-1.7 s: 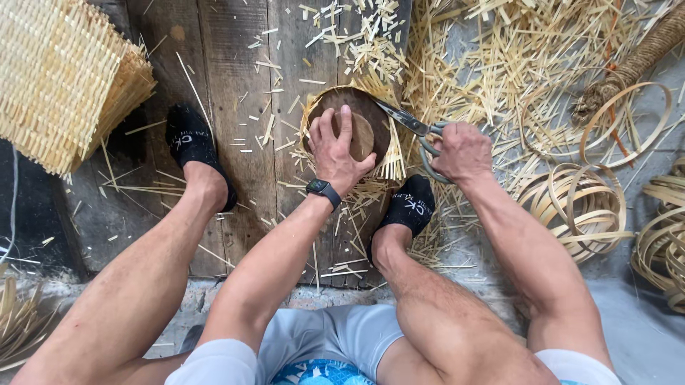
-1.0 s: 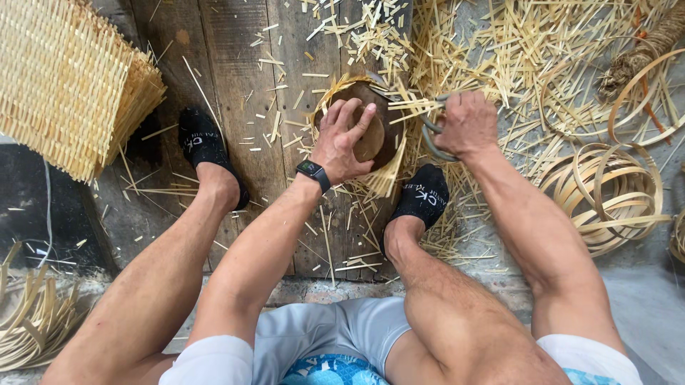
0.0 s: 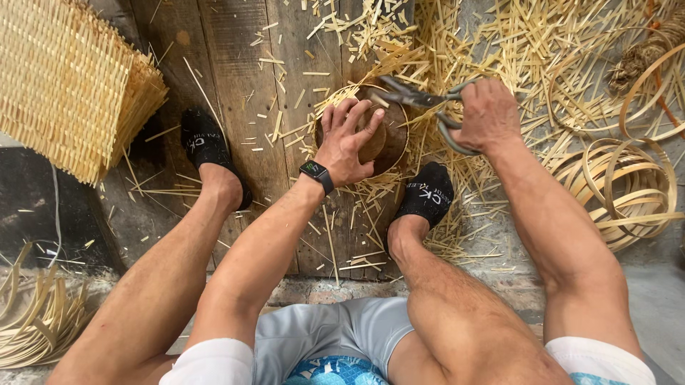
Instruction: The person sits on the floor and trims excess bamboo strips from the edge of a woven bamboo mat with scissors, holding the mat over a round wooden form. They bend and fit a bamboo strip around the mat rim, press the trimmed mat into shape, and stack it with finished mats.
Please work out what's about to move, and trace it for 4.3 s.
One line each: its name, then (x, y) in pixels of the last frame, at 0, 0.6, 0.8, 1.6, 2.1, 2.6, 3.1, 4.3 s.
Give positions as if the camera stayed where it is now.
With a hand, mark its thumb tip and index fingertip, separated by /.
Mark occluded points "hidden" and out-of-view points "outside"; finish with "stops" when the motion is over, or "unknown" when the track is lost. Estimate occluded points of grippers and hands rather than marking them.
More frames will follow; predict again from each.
large metal scissors: (430, 102) (424, 107) (424, 110) (427, 108) (427, 106) (407, 107) (505, 66) (497, 57)
round dark wooden form: (363, 130) (358, 133) (358, 135) (354, 135) (357, 134) (361, 136) (363, 143) (372, 148)
round woven bamboo tray: (363, 130) (358, 133) (358, 134) (353, 133) (356, 134) (361, 136) (363, 142) (372, 148)
left hand: (368, 166)/(384, 112) (389, 150)/(350, 99) (380, 159)/(348, 100) (372, 166)/(365, 103) (386, 160)/(372, 107) (364, 177)/(393, 135) (377, 127)/(346, 97) (336, 139)/(329, 137)
right hand: (441, 118)/(472, 100) (434, 125)/(461, 107) (445, 112)/(462, 105) (449, 110)/(463, 108) (447, 111)/(464, 101) (432, 116)/(454, 99) (472, 99)/(525, 75) (411, 144)/(414, 149)

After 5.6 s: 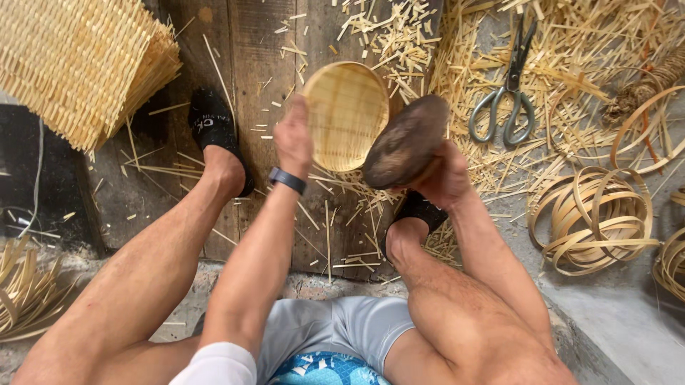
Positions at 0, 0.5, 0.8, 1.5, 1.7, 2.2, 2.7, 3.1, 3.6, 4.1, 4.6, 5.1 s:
round dark wooden form: (406, 142) (454, 154) (428, 149) (367, 113) (367, 111) hidden hidden hidden hidden hidden hidden hidden
round woven bamboo tray: (344, 117) (320, 85) hidden hidden hidden hidden hidden hidden hidden hidden hidden hidden
woven bamboo mat: (73, 59) (73, 59) (73, 59) (59, 36) (44, 36) (365, 117) (353, 127) (338, 130) (361, 121) stops
thin bamboo hoop: (653, 130) (653, 130) (653, 130) (653, 130) (653, 130) (653, 130) (653, 130) (653, 130) outside (446, 232) (410, 236) (382, 150)
left hand: (295, 94)/(311, 113) (298, 105)/(302, 107) (375, 85)/(373, 87) (124, 75)/(107, 62) (83, 50)/(85, 44) (357, 181)/(364, 166) (309, 133)/(302, 124) (294, 134)/(274, 115) (383, 117)/(392, 99) (403, 135)/(432, 142) (340, 77)/(368, 150) (299, 61)/(323, 82)
right hand: (434, 143)/(400, 134) (494, 162)/(467, 141) (466, 153)/(437, 139) (408, 144)/(399, 148) (412, 143)/(403, 146) (410, 126)/(418, 118) (411, 138)/(423, 125) (587, 152)/(656, 135) (639, 160)/(627, 153) (439, 179)/(453, 149) (369, 162)/(358, 144) (489, 75)/(454, 105)

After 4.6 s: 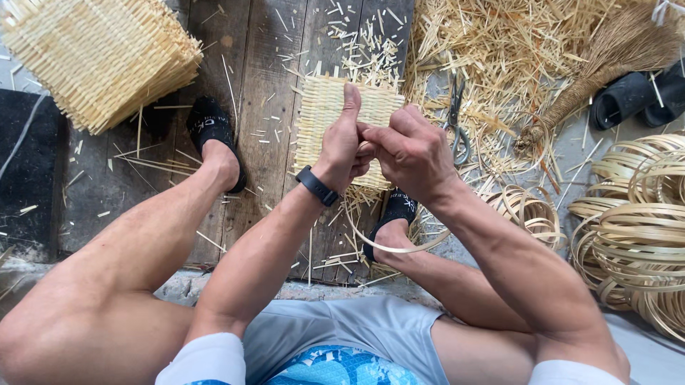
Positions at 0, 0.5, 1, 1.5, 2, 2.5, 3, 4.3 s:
woven bamboo mat: (348, 130) (348, 130) (348, 130) (348, 130) (348, 130) (344, 120) (330, 107) (340, 130)
thin bamboo hoop: (398, 198) (373, 142) (350, 134) (346, 145) (344, 142) (350, 133) (348, 129) (348, 141)
left hand: (349, 88)/(363, 143) (319, 77)/(332, 95) (301, 85)/(314, 97) (306, 138)/(306, 132) (307, 135)/(303, 131) (315, 120)/(311, 117) (323, 103)/(327, 92) (360, 110)/(351, 89)
right hand: (368, 145)/(363, 129) (443, 96)/(421, 116) (406, 124)/(399, 124) (382, 148)/(386, 140) (380, 144)/(384, 136) (380, 131)/(385, 126) (335, 166)/(346, 111) (434, 108)/(437, 107)

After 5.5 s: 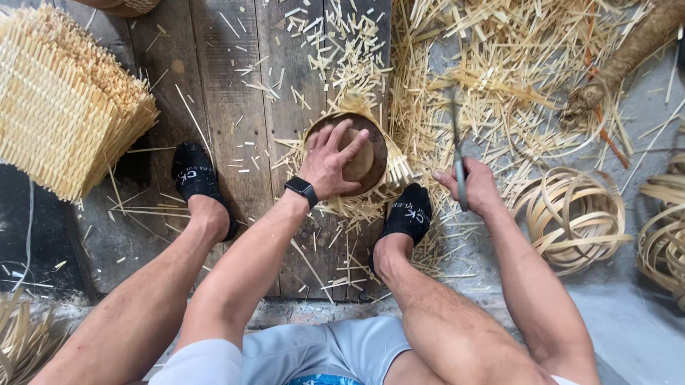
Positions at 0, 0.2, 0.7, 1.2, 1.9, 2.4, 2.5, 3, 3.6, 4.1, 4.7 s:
large metal scissors: (458, 158) (416, 156) (408, 137) (410, 136) (412, 134) (400, 132) (406, 136) (409, 136) (401, 134) (404, 135) (393, 134)
woven bamboo mat: (351, 153) (349, 152) (353, 153) (345, 156) (341, 149) (341, 148) (339, 148) (336, 152) (338, 153) (340, 154) (342, 160)
left hand: (357, 190)/(369, 133) (377, 181)/(336, 125) (368, 180)/(356, 126) (349, 188)/(362, 137) (368, 167)/(331, 125) (363, 175)/(338, 123) (356, 179)/(342, 128) (348, 188)/(351, 135) (350, 186)/(348, 133) (360, 179)/(326, 124) (353, 189)/(357, 134)
right hand: (438, 178)/(458, 177) (415, 178)/(437, 160) (432, 149)/(443, 140) (433, 137)/(442, 143) (418, 154)/(444, 135) (419, 143)/(435, 135) (423, 139)/(435, 142) (413, 141)/(434, 136) (416, 140)/(433, 142) (425, 135)/(437, 139) (417, 137)/(435, 134)

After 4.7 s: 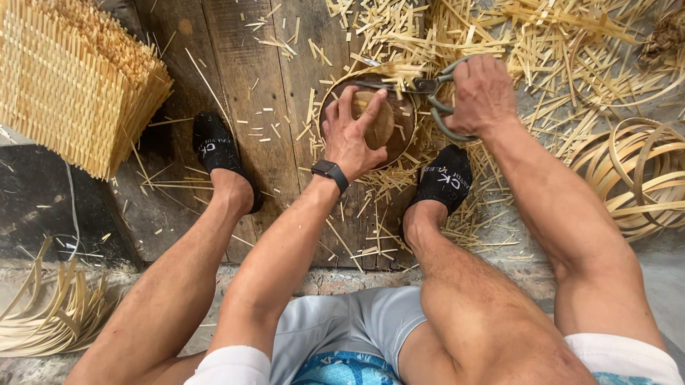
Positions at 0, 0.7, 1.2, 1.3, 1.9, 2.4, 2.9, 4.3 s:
large metal scissors: (426, 87) (485, 54) (439, 104) (448, 100) (445, 106) (507, 64) (505, 55) (505, 55)
round dark wooden form: (368, 121) (363, 124) (376, 123) (378, 121) (387, 134) (390, 135) (389, 141) (355, 118)
woven bamboo mat: (368, 121) (365, 125) (373, 125) (374, 125) (381, 135) (379, 140) (380, 143) (369, 115)
thin bamboo hoop: (368, 121) (365, 125) (373, 125) (374, 125) (381, 135) (379, 140) (380, 143) (371, 115)
left hand: (381, 153)/(385, 89) (379, 166)/(395, 114) (393, 145)/(362, 97) (395, 145)/(363, 97) (396, 163)/(384, 108) (383, 96)/(368, 77) (395, 93)/(382, 91) (360, 131)/(347, 94)
right hand: (455, 89)/(478, 83) (483, 72)/(497, 79) (443, 125)/(473, 110) (453, 122)/(479, 120) (455, 129)/(482, 104) (499, 112)/(531, 78) (417, 129)/(424, 128) (381, 148)/(418, 80)

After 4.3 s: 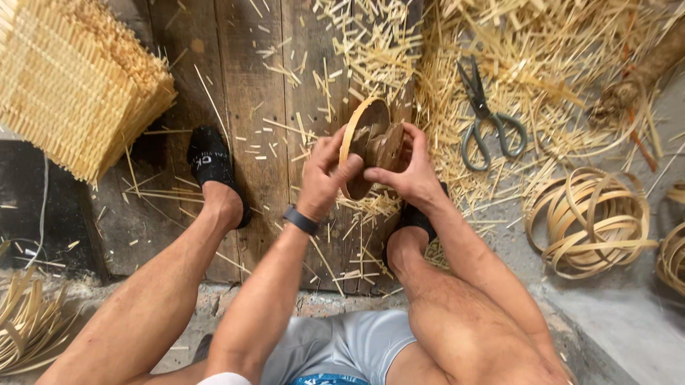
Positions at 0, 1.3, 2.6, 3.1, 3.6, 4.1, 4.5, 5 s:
round dark wooden form: (377, 148) (356, 145) (293, 160) (293, 160) hidden hidden hidden hidden
woven bamboo mat: (59, 91) (59, 91) (94, 81) (290, 87) (355, 137) (341, 146) (361, 157) (361, 157)
thin bamboo hoop: (589, 109) (589, 109) (589, 109) (589, 109) (589, 109) (606, 120) outside hidden
left hand: (355, 161)/(344, 127) (356, 136)/(356, 129) (182, 135)/(138, 87) (298, 154)/(321, 131) (313, 142)/(305, 133) (288, 152)/(272, 137) (290, 116)/(280, 101) (405, 153)/(415, 161)
right hand: (371, 177)/(405, 122) (427, 151)/(397, 149) (389, 167)/(386, 170) (424, 141)/(408, 138) (395, 144)/(400, 135) (530, 161)/(544, 148) (619, 124)/(625, 120) (469, 226)/(502, 194)

